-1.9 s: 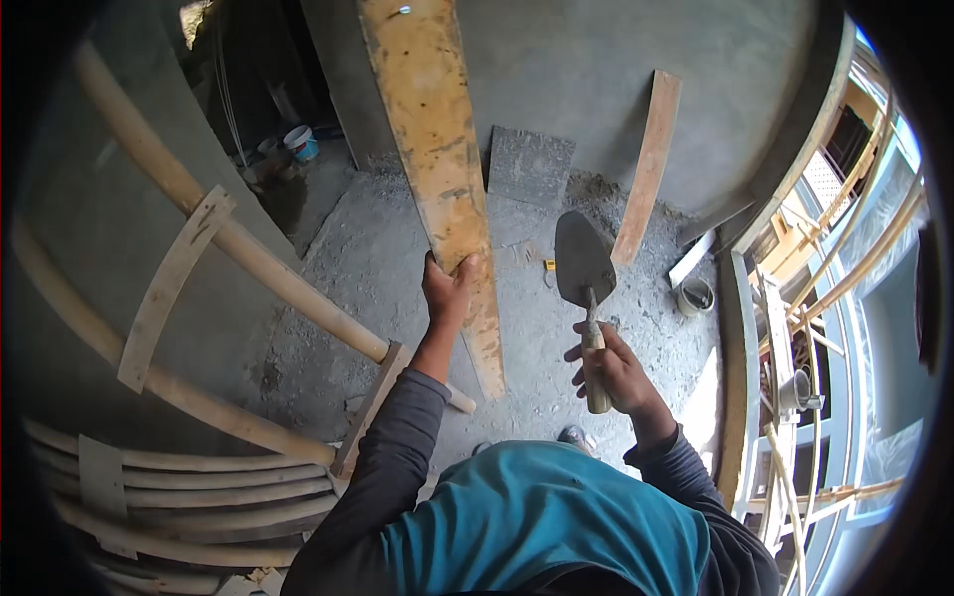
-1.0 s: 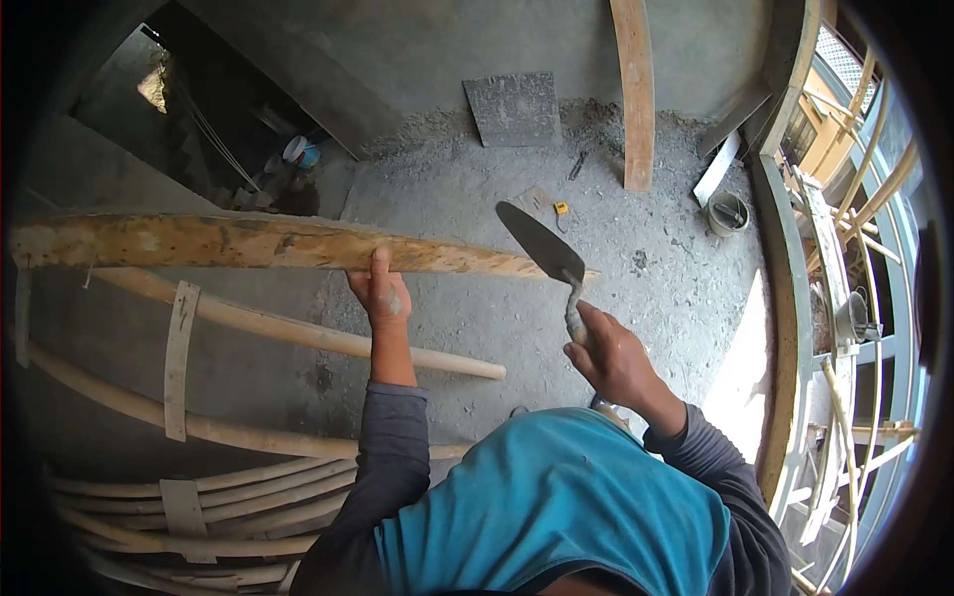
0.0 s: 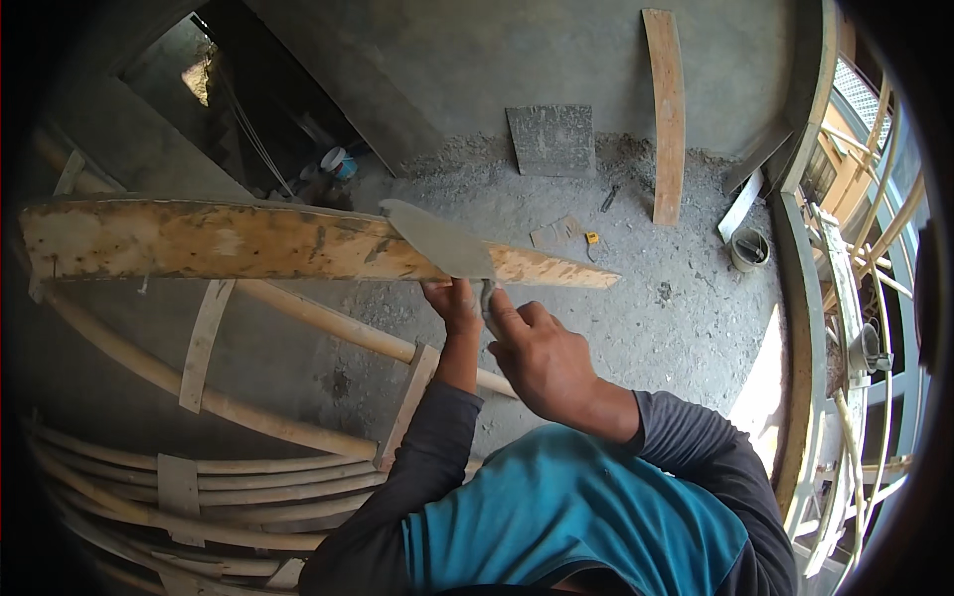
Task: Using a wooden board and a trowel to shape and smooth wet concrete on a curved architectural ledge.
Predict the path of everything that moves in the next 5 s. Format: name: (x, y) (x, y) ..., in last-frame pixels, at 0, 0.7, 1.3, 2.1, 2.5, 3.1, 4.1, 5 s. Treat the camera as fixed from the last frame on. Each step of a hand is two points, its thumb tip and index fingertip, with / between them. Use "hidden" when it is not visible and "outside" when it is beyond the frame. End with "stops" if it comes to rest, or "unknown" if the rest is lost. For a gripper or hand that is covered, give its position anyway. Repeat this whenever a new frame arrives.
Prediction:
long cement-stained wooden board: (343, 246) (375, 272) (367, 249) (436, 224) (304, 172) (370, 266) (378, 280) (333, 225)
steel trowel with wooden handle: (465, 261) (632, 301) (501, 287) (376, 208) (276, 151) (463, 205) (396, 246) (410, 271)
left hand: (460, 263)/(440, 249) (344, 275)/(378, 260) (424, 250)/(439, 238) (495, 264)/(506, 265) (514, 249)/(525, 253) (468, 254)/(486, 260) (493, 266)/(509, 270) (481, 286)/(500, 292)
right hand: (502, 352)/(502, 293) (628, 358)/(637, 336) (543, 358)/(533, 310) (429, 303)/(413, 236) (340, 231)/(329, 165) (516, 218)/(485, 236) (467, 294)/(437, 252) (463, 353)/(443, 292)

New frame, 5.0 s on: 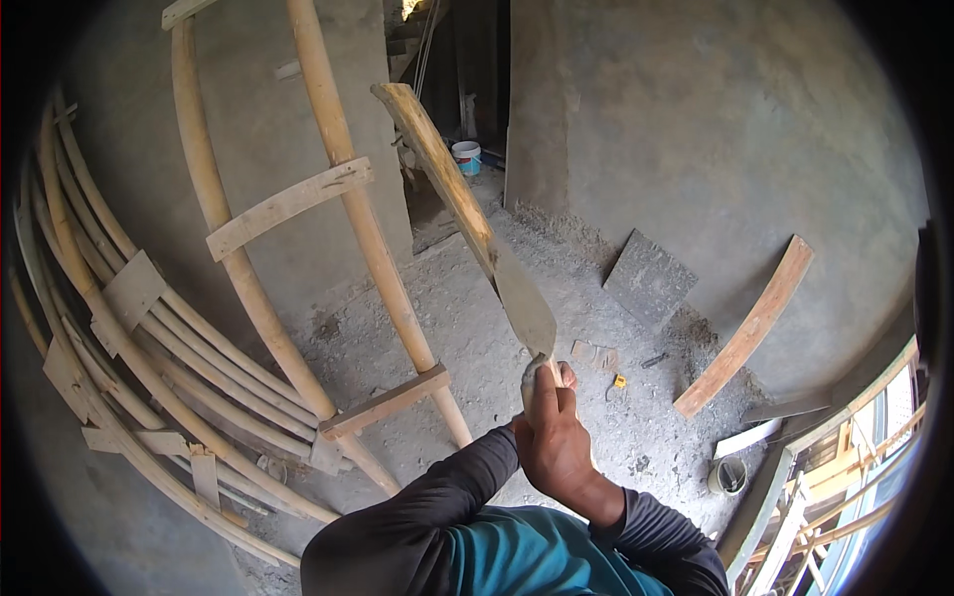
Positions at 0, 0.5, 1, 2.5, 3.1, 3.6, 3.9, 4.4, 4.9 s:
long cement-stained wooden board: (474, 223) (492, 215) (510, 301) (447, 321) (492, 325) (534, 355) (547, 355) (573, 362) (536, 358)
steel trowel with wooden handle: (534, 328) (512, 197) (600, 232) (521, 402) (552, 417) (593, 434) (606, 436) (694, 429) (664, 436)
left hand: (549, 370)/(559, 385) (565, 373)/(572, 389) (566, 345)/(573, 359) (540, 330)/(547, 334) (519, 318)/(530, 325) (514, 324)/(517, 332) (500, 318)/(497, 331) (379, 292)/(363, 311) (353, 290)/(347, 309)
right hand: (521, 422)/(548, 365) (501, 328)/(532, 246) (596, 300)/(581, 274) (565, 482)/(563, 438) (561, 493)/(574, 446) (597, 498)/(616, 461) (604, 501)/(621, 465) (664, 483)/(688, 457) (648, 493)/(664, 461)

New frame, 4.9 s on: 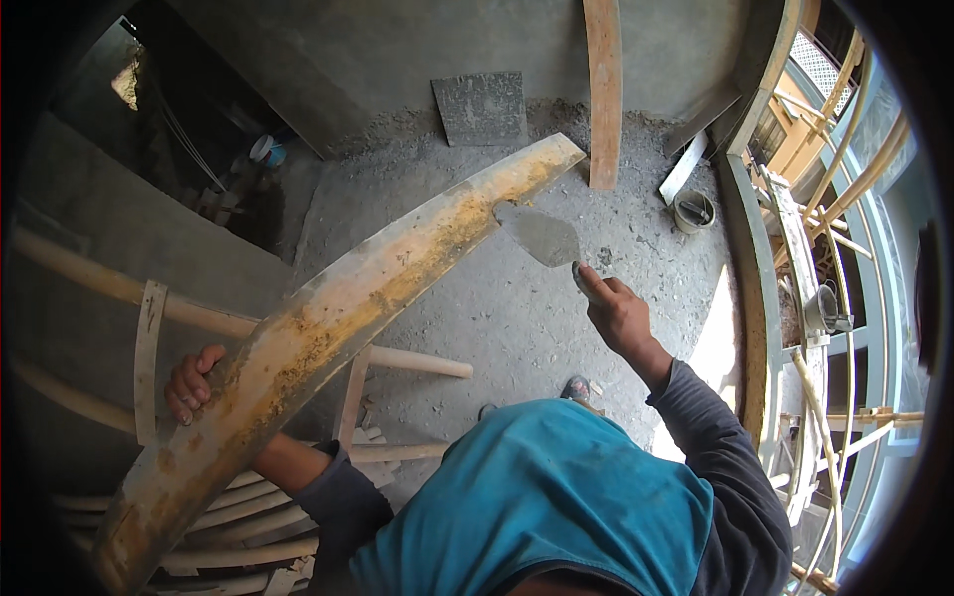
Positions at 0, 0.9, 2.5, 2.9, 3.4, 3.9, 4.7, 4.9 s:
long cement-stained wooden board: (346, 302) (383, 282) (455, 255) (541, 202) (683, 221) (733, 214) (775, 215) (777, 238)
steel trowel with wooden handle: (558, 247) (609, 220) (715, 389) (689, 435) (655, 469) (731, 483) (763, 456) (760, 452)
left hand: (177, 406)/(188, 418) (138, 443)/(147, 448) (112, 258)/(145, 219) (358, 89)/(386, 82) (604, 66)/(617, 83) (670, 69)/(654, 80) (814, 158)/(787, 136) (810, 188)/(808, 182)
right hand: (593, 309)/(577, 272) (617, 284)/(620, 248) (683, 406)/(689, 406) (656, 443)/(649, 454) (624, 464)/(618, 476) (708, 492)/(706, 500) (749, 458)/(747, 470) (748, 455)/(748, 465)

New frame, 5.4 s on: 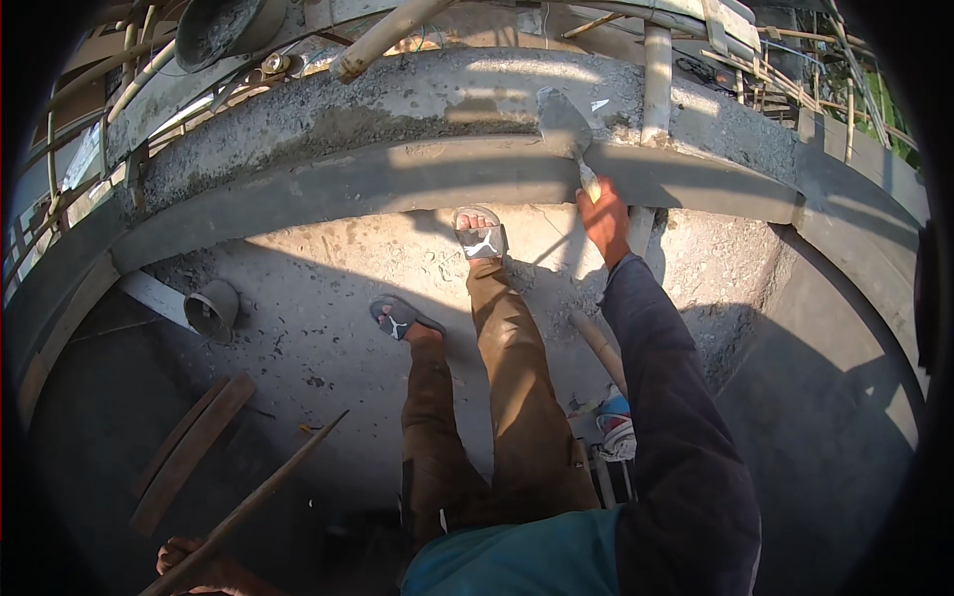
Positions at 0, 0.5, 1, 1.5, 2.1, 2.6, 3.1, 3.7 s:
long cement-stained wooden board: (250, 504) (251, 491) (263, 494) (261, 500) (260, 521) (268, 531) (273, 553) (279, 531)
steel trowel with wooden handle: (571, 137) (534, 210) (568, 145) (554, 148) (534, 167) (347, 261) (346, 226) (332, 297)
left hand: (165, 564)/(179, 560) (168, 576)/(181, 556) (184, 592)/(193, 559) (188, 582)/(199, 556) (210, 567)/(218, 556) (225, 566)/(234, 561) (244, 578)/(249, 571) outside
right hand: (580, 195)/(596, 177) (575, 242)/(579, 218) (572, 204)/(588, 187) (559, 204)/(574, 184) (531, 224)/(548, 208) (394, 279)/(394, 253) (379, 259)/(391, 236) (381, 349)/(381, 329)

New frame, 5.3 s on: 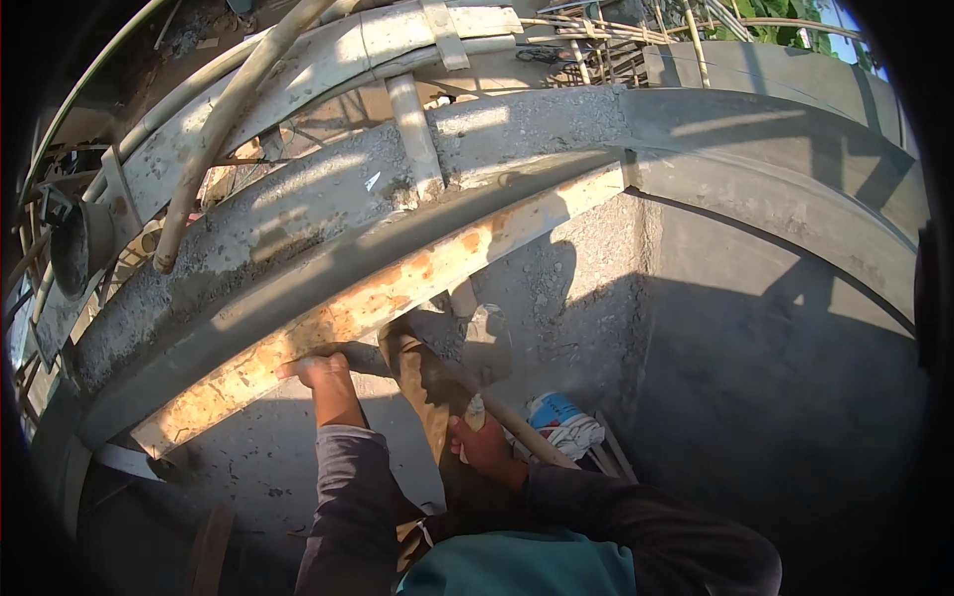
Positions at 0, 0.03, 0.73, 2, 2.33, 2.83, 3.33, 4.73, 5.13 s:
long cement-stained wooden board: (385, 295) (388, 294) (390, 280) (345, 286) (345, 285) (353, 278) (362, 268) (373, 264) (354, 275)
left hand: (274, 376)/(295, 335) (277, 374)/(296, 333) (287, 344)/(301, 328) (308, 323)/(334, 306) (308, 319)/(336, 305) (314, 313)/(336, 305) (346, 290)/(295, 274) (349, 304)/(313, 265) (330, 318)/(289, 286)
right hand: (452, 420)/(457, 427) (453, 421)/(458, 428) (455, 426)/(463, 433) (471, 414)/(478, 418) stops

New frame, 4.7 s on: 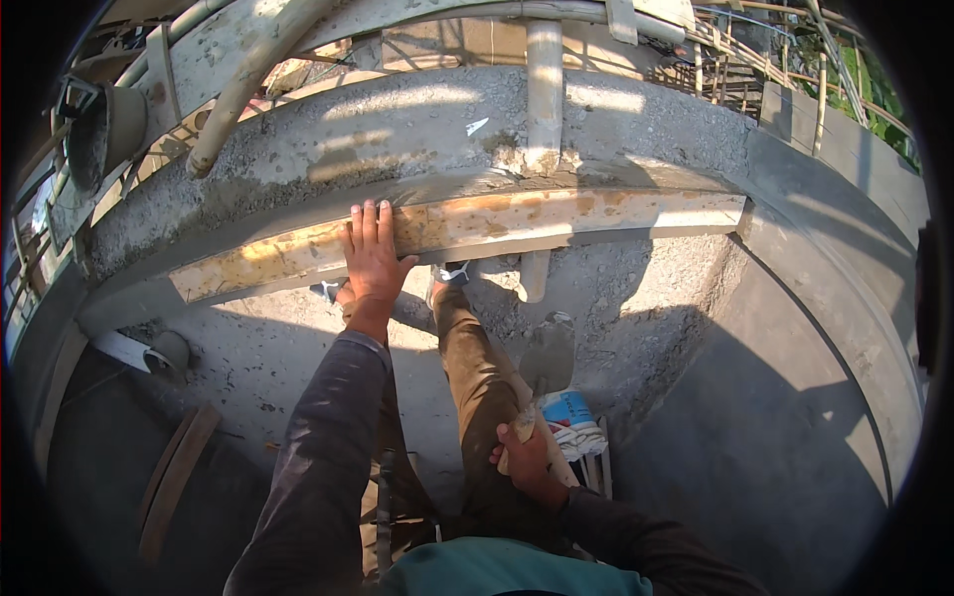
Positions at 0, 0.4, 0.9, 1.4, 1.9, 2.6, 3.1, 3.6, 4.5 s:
long cement-stained wooden board: (455, 223) (428, 229) (420, 228) (418, 227) (447, 225) (491, 217) (496, 214) (491, 216) (471, 220)
left hand: (413, 258)/(383, 205) (386, 268)/(348, 221) (375, 264)/(356, 210) (375, 263)/(356, 209) (369, 261)/(352, 210) (404, 261)/(371, 210) (402, 254)/(399, 202) (400, 250)/(402, 201) (405, 253)/(345, 224)

